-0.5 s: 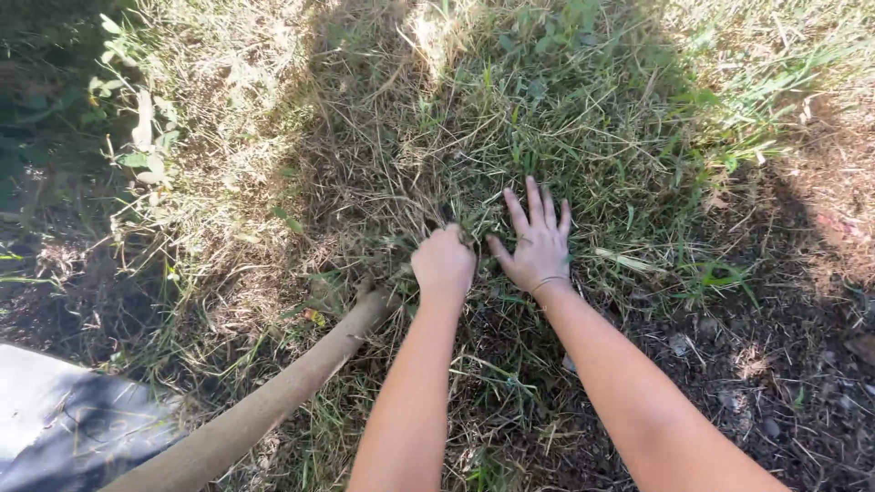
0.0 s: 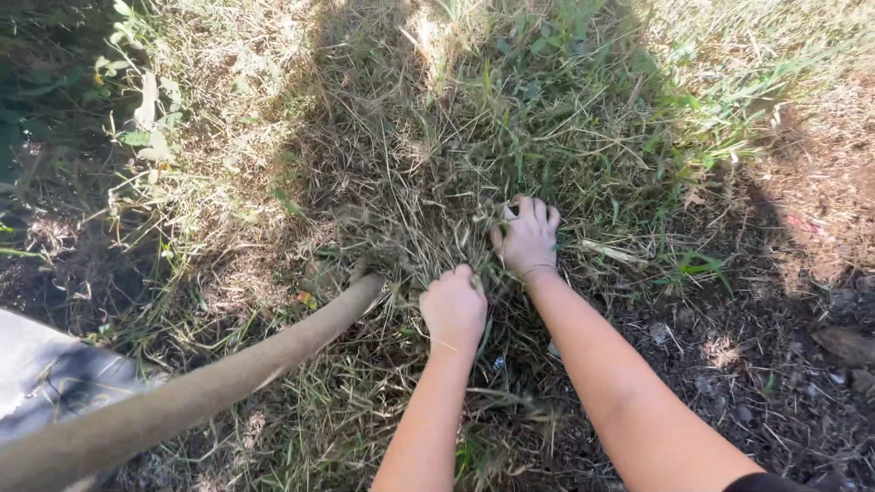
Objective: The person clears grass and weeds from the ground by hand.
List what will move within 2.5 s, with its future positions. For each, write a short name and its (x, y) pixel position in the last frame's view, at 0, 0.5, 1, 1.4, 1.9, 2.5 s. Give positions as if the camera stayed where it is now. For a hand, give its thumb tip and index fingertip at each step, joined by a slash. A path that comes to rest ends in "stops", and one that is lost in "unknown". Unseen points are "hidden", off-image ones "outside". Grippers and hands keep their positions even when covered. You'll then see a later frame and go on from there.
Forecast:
clump of dry and green grass: (472, 246) (473, 257) (470, 272) (446, 248) (446, 342) (413, 356)
left hand: (478, 279)/(466, 286) (463, 310)/(457, 304) (453, 319)/(422, 284) (439, 288)/(438, 289) (439, 388)/(426, 382) (404, 403)/(391, 373)
right hand: (492, 228)/(499, 208) (499, 253)/(506, 253) (487, 304)/(506, 245) (481, 268)/(488, 260) (471, 367)/(480, 348) (436, 375)/(429, 340)

